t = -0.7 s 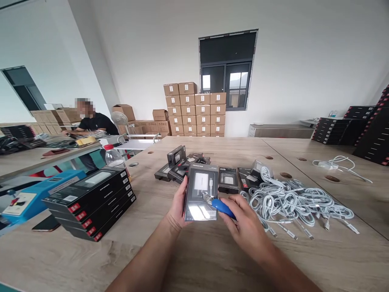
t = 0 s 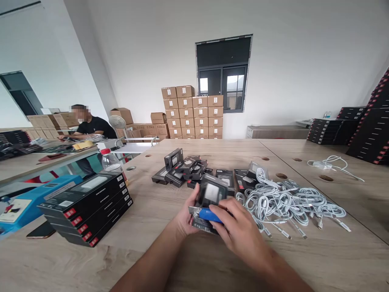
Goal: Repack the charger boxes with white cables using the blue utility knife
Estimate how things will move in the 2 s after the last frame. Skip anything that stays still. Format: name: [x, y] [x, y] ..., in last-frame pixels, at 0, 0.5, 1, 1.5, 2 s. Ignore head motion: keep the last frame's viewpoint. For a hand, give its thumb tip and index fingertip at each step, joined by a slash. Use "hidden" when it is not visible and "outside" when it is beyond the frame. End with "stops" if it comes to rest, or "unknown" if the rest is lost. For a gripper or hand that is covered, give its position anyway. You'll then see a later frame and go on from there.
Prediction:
black charger box with clear window: [208, 201] [189, 182] [198, 183] [207, 202] [184, 185]
blue utility knife: [211, 216] [228, 204] [221, 204] [233, 214] [228, 241]
left hand: [200, 184]/[219, 197] [186, 184]/[187, 171] [209, 201]/[201, 178] [208, 214]/[211, 189] [171, 175]/[186, 171]
right hand: [216, 219]/[210, 208] [224, 206]/[221, 200] [217, 204]/[217, 205] [229, 192]/[229, 195] [222, 237]/[223, 229]

